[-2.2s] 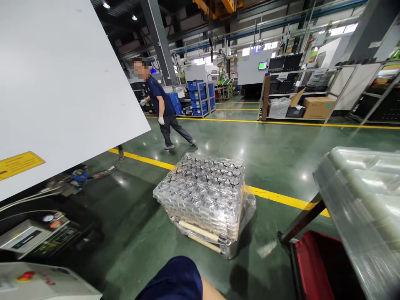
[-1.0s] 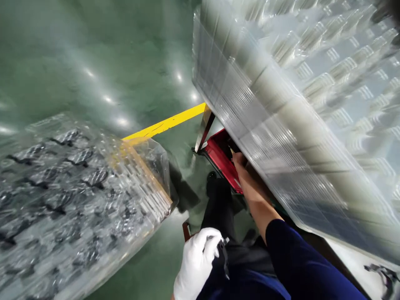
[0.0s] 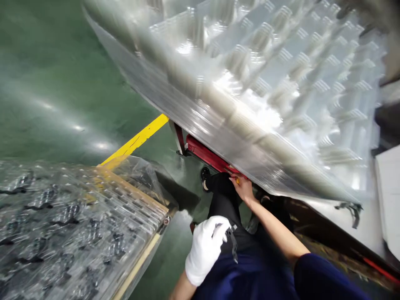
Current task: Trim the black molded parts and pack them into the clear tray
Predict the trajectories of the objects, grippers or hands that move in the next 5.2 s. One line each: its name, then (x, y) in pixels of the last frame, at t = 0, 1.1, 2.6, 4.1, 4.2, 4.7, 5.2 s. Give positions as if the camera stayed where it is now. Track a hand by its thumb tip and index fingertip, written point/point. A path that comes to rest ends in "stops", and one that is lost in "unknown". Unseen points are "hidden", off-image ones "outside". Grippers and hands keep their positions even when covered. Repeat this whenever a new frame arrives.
yellow-handled trimming tool: (224, 180) (395, 288) (388, 279) outside outside (379, 294) (355, 272)
black curved molded part: (233, 242) (359, 275) (358, 266) (356, 263) (359, 266) (347, 259) (341, 259)
left hand: (223, 223)/(229, 227) (366, 276)/(360, 272) (355, 263)/(364, 264) (367, 252)/(349, 249) (372, 255)/(353, 252) (350, 262)/(359, 253) (355, 276)/(346, 274)
right hand: (234, 179)/(235, 178) (386, 289)/outside (387, 282)/(374, 264) (386, 279)/outside (389, 289)/outside (371, 285)/(362, 293) (362, 276)/(338, 271)

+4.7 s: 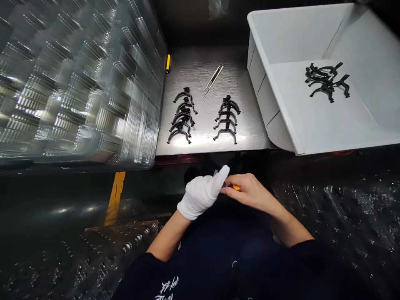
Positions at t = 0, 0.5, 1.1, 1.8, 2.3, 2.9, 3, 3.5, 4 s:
yellow-handled trimming tool: (236, 187) (230, 181) (243, 182) (395, 101) (384, 109) (371, 119) (310, 160) (239, 189) (232, 180)
black curved molded part: (220, 177) (216, 180) (220, 173) (221, 131) (227, 131) stops
black curved molded part: hidden hidden hidden hidden hidden (317, 116) (275, 161) (211, 199) (202, 185)
left hand: (219, 178)/(224, 167) (220, 186)/(216, 189) (217, 176)/(220, 173) (224, 129)/(219, 135) (226, 129)/(224, 124) (237, 171)/(240, 155) (238, 179)/(239, 155) (219, 179)/(219, 186) (211, 180)/(210, 179)
right hand: (220, 187)/(230, 194) (228, 182)/(224, 188) (233, 180)/(230, 177) (366, 87)/(353, 86) unknown

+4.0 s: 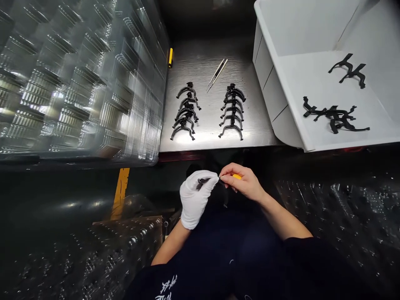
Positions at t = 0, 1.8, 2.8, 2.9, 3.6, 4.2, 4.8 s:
yellow-handled trimming tool: (236, 177) (229, 172) (246, 162) (234, 178) (244, 164) (234, 171) (243, 193)
black curved molded part: (206, 182) (230, 193) (222, 177) (220, 177) (222, 181) (231, 183) (225, 179)
left hand: (216, 177)/(214, 176) (226, 190)/(231, 187) (221, 166)/(219, 170) (221, 167)/(219, 171) (220, 170)/(218, 173) (229, 183)/(234, 182) (225, 187)/(229, 180)
right hand: (221, 176)/(221, 176) (216, 185)/(203, 176) (243, 172)/(238, 164) (242, 173)/(237, 165) (242, 172)/(237, 164) (237, 177)/(229, 168) (230, 192)/(237, 197)

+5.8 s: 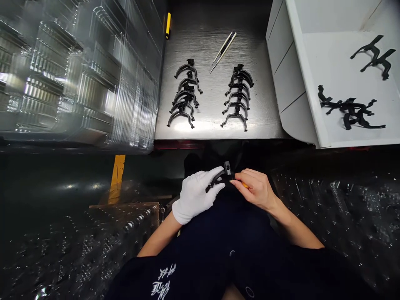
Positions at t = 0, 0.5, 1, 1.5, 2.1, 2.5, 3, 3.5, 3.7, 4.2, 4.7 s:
yellow-handled trimming tool: (244, 184) (241, 184) (245, 180) (341, 180) outside (313, 119) (245, 161) (244, 162) (245, 159) (248, 158) (240, 174)
black curved molded part: (222, 174) (225, 175) (215, 145) (186, 70) (191, 73) stops
black curved molded part: (332, 103) (332, 103) (332, 103) (332, 103) (366, 64) (243, 199) (224, 177) (230, 176) (231, 178) (230, 174) (224, 173)
left hand: (221, 183)/(221, 169) (220, 177)/(224, 181) (202, 143)/(207, 137) (183, 68)/(178, 70) (240, 140)/(243, 118) (244, 187)/(245, 175) (221, 171)/(220, 170) (220, 180)/(232, 178) (220, 181)/(233, 178) (225, 172)/(226, 171) (225, 164)/(221, 164)
right hand: (232, 179)/(234, 183) (234, 182)/(236, 187) (228, 180)/(226, 173) (316, 152)/(309, 152) (351, 70)/(354, 84) (239, 189)/(241, 196) (242, 168)/(242, 153) (244, 169)/(233, 162) (245, 164)/(234, 158) (247, 167)/(237, 160) (250, 168)/(241, 160)

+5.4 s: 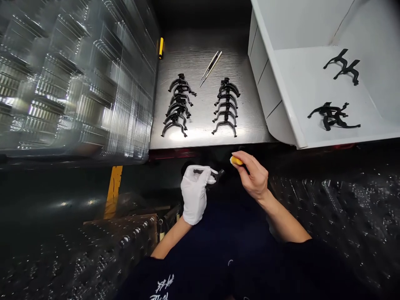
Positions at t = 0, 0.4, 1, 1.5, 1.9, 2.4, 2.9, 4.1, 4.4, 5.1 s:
yellow-handled trimming tool: (236, 160) (226, 178) (238, 168) (229, 174) (232, 163) (230, 167) (219, 173) (234, 169) (231, 175) (221, 179)
black curved molded part: (216, 175) (216, 181) (220, 181) (221, 180) (214, 173) (210, 177) (210, 178) (218, 186) (216, 184) (209, 176)
left hand: (209, 166)/(207, 169) (216, 177)/(213, 176) (213, 173)/(210, 174) (216, 179)/(213, 178) (207, 170)/(203, 168) (203, 171)/(199, 169) (205, 171)/(202, 169) (211, 178)/(207, 179) (210, 177)/(207, 177) (205, 167)/(205, 170)
right hand: (236, 167)/(229, 158) (235, 175)/(222, 170) (236, 174)/(234, 165) (237, 175)/(225, 170) (231, 168)/(229, 155) (230, 172)/(228, 159) (225, 174)/(215, 169) (238, 171)/(230, 165) (232, 178)/(225, 171) (230, 178)/(223, 174)

